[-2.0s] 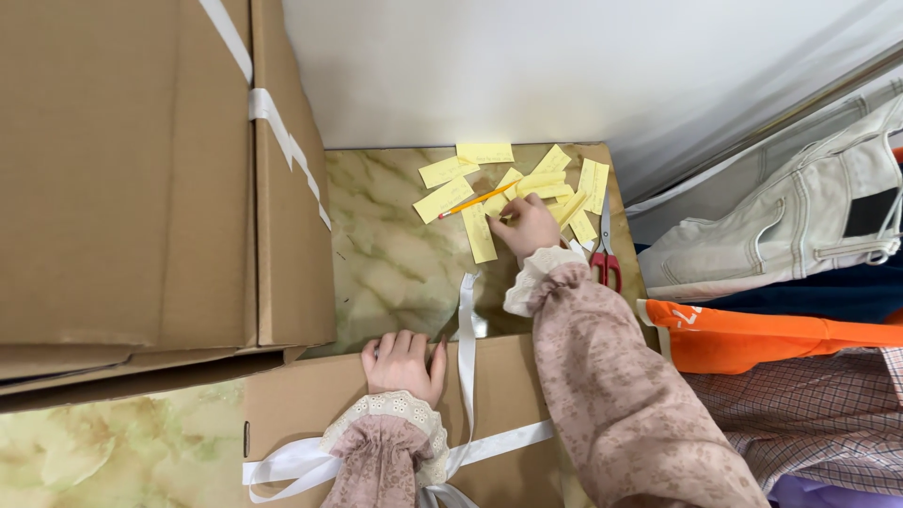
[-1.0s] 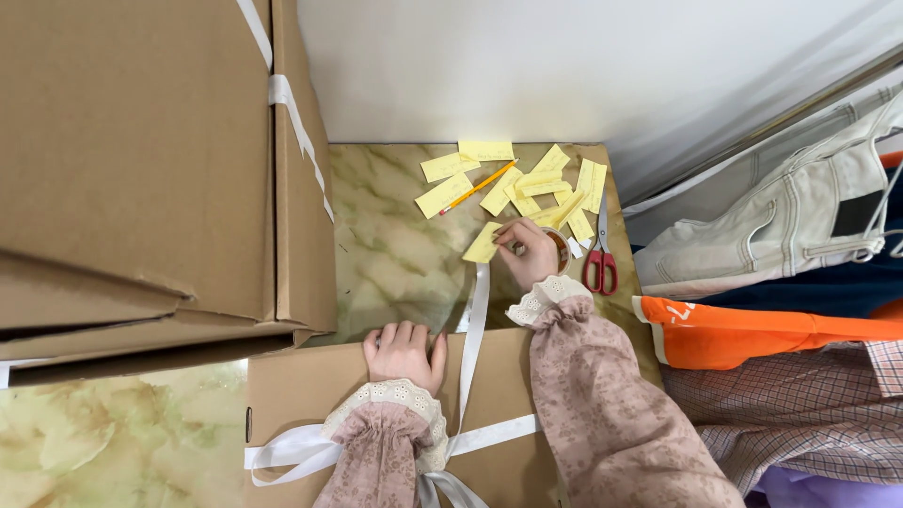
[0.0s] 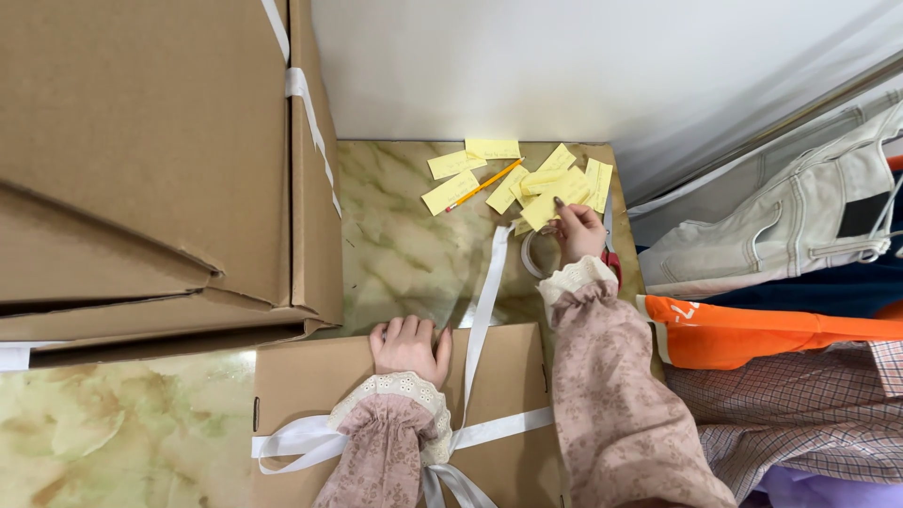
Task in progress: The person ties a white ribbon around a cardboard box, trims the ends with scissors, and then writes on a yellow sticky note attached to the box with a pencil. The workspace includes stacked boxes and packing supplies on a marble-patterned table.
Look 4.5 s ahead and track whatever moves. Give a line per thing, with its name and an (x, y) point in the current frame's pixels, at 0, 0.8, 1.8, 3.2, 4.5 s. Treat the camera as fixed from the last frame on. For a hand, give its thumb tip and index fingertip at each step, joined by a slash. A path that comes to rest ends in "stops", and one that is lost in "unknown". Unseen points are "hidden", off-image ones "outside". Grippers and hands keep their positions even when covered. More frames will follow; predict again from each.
yellow sticky note: (450, 192) (450, 192) hidden (452, 341) (487, 349)
yellow sticky note: (547, 205) (498, 213) stops
left hand: (445, 333)/(432, 334) (445, 333)/(432, 332) (447, 331)/(430, 331) (449, 364)/(441, 381) (491, 397)/(461, 374)
right hand: (555, 202)/(564, 208) (517, 226)/(511, 213) (446, 207)/(445, 197) (504, 343)/(499, 321) (502, 361)/(495, 334)

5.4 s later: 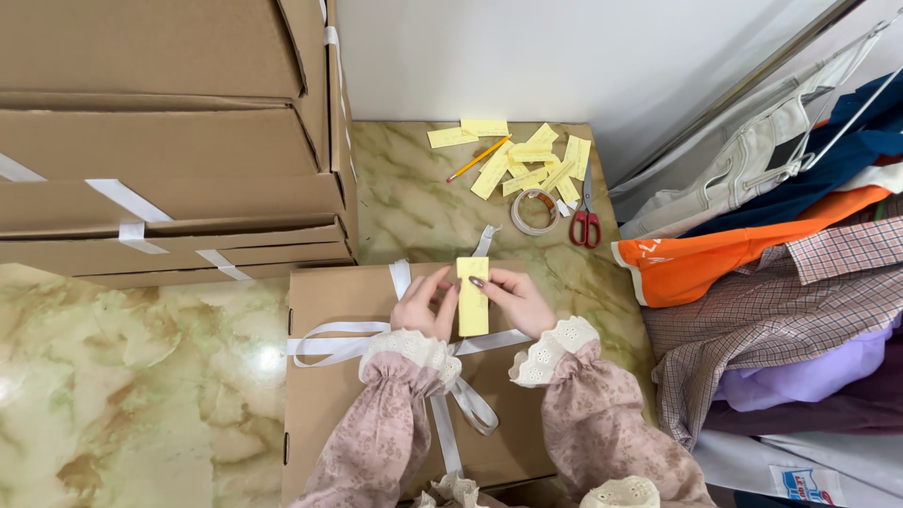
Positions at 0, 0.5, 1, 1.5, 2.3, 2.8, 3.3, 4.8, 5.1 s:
yellow sticky note: (473, 296) (470, 303) (484, 299) (490, 300) (506, 293) stops
orange-yellow pencil: (480, 158) (480, 158) (480, 158) (480, 158) (480, 158) (480, 158) (505, 152) (561, 317) (544, 330)
left hand: (457, 285)/(451, 268) (444, 285)/(443, 283) (463, 301)/(458, 303) (467, 302)/(460, 304) (496, 332)/(494, 300) (493, 337)/(497, 302) (491, 335)/(493, 301) (494, 346)/(500, 316) (493, 343)/(498, 315)
right hand: (470, 278)/(466, 293) (473, 308)/(473, 312) (489, 298)/(487, 295) (500, 290)/(497, 288) (506, 284)/(506, 276) (490, 188)/(492, 169) (463, 173)/(457, 166) (530, 277)/(504, 277) (506, 287)/(506, 290)

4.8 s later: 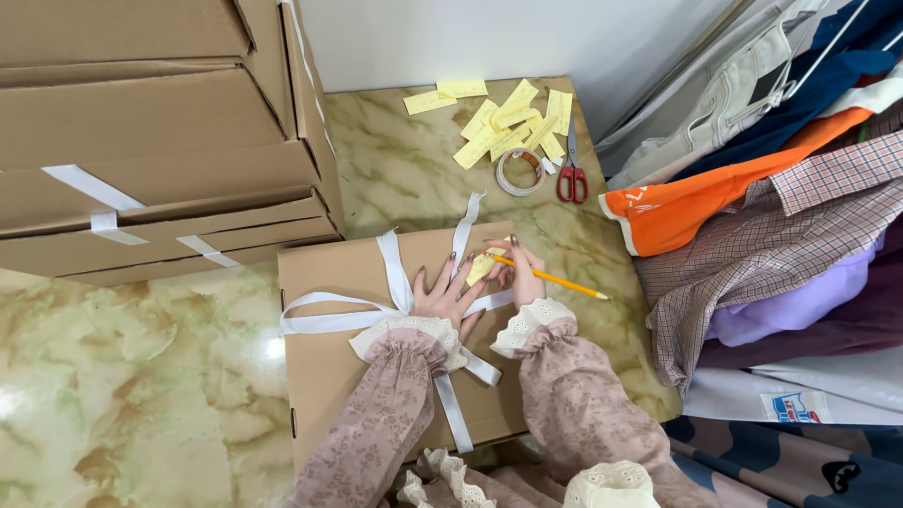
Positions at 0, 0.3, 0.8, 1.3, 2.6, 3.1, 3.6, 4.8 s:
orange-yellow pencil: (549, 277) (533, 291) (543, 280) (543, 281) (532, 284) (533, 279) (539, 278) (542, 256)
right hand: (515, 240)/(489, 243) (491, 252)/(492, 256) (503, 247)/(498, 271) (502, 249)/(497, 274) (487, 256)/(490, 280) (489, 254)/(490, 277) (496, 248)/(495, 271) (496, 239)/(502, 263)

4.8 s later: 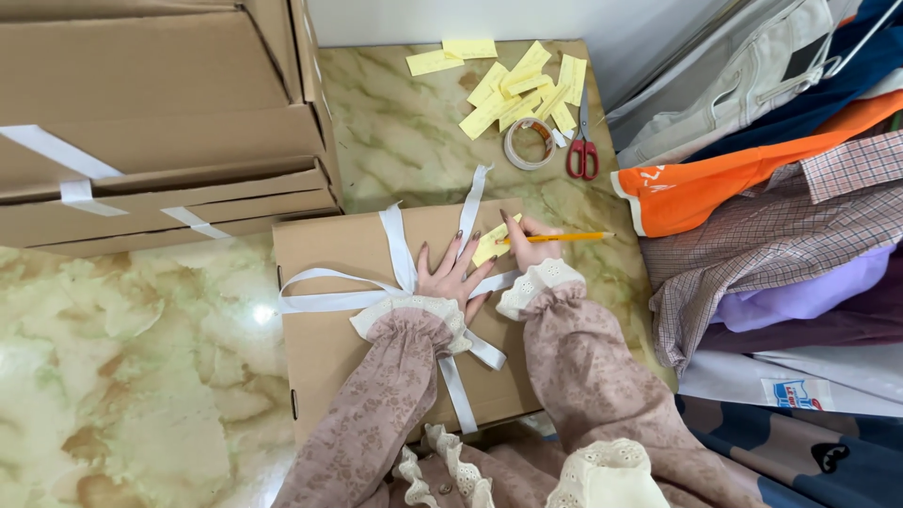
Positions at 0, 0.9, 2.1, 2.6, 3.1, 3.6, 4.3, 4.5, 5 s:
orange-yellow pencil: (556, 237) (545, 241) (536, 250) (536, 243) (542, 235) (544, 241) (542, 236) (533, 248) (540, 248)
right hand: (507, 217)/(512, 243) (498, 227)/(504, 247) (484, 233)/(494, 253) (487, 231)/(496, 250) (495, 221)/(504, 243) (498, 223)/(507, 244) (493, 225)/(502, 244) (486, 232)/(494, 251) (491, 234)/(501, 254)

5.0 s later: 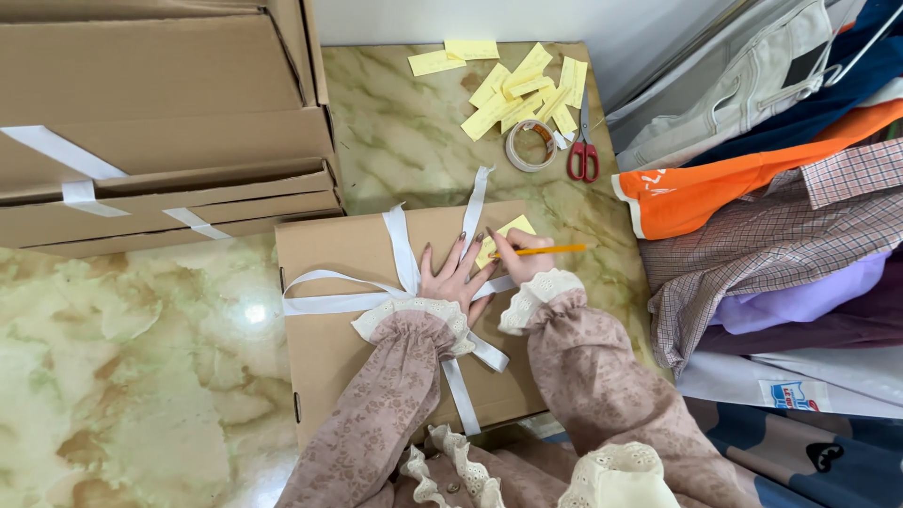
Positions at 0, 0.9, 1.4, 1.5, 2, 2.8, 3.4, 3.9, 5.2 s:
orange-yellow pencil: (543, 250) (551, 236) (544, 239) (536, 248) (554, 228) (568, 222) (591, 214) (572, 215) (537, 229)
right hand: (494, 235)/(504, 256) (503, 225)/(508, 244) (498, 223)/(506, 245) (491, 229)/(499, 250) (516, 210)/(494, 231) (533, 210)/(502, 219) (558, 194)/(530, 194) (533, 204)/(508, 205) (501, 223)/(474, 228)

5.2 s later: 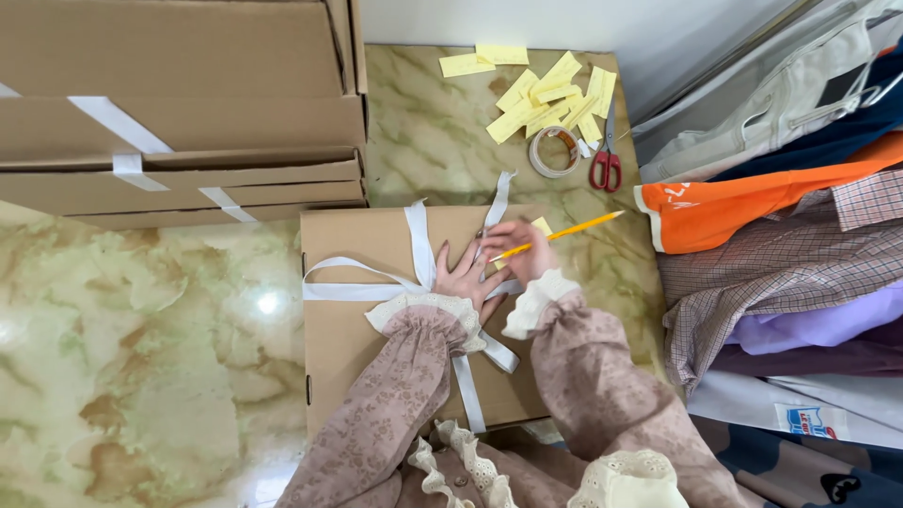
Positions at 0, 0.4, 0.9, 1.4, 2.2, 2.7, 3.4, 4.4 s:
orange-yellow pencil: (556, 236) (555, 237) (600, 223) (609, 200) (602, 224) (564, 228) (573, 248) (577, 253)
right hand: (521, 227)/(493, 230) (518, 231)/(488, 234) (562, 210)/(541, 206) (587, 229)/(598, 202) (560, 227)/(580, 230) (569, 218)/(540, 206) (529, 221)/(527, 233) (517, 229)/(509, 244)

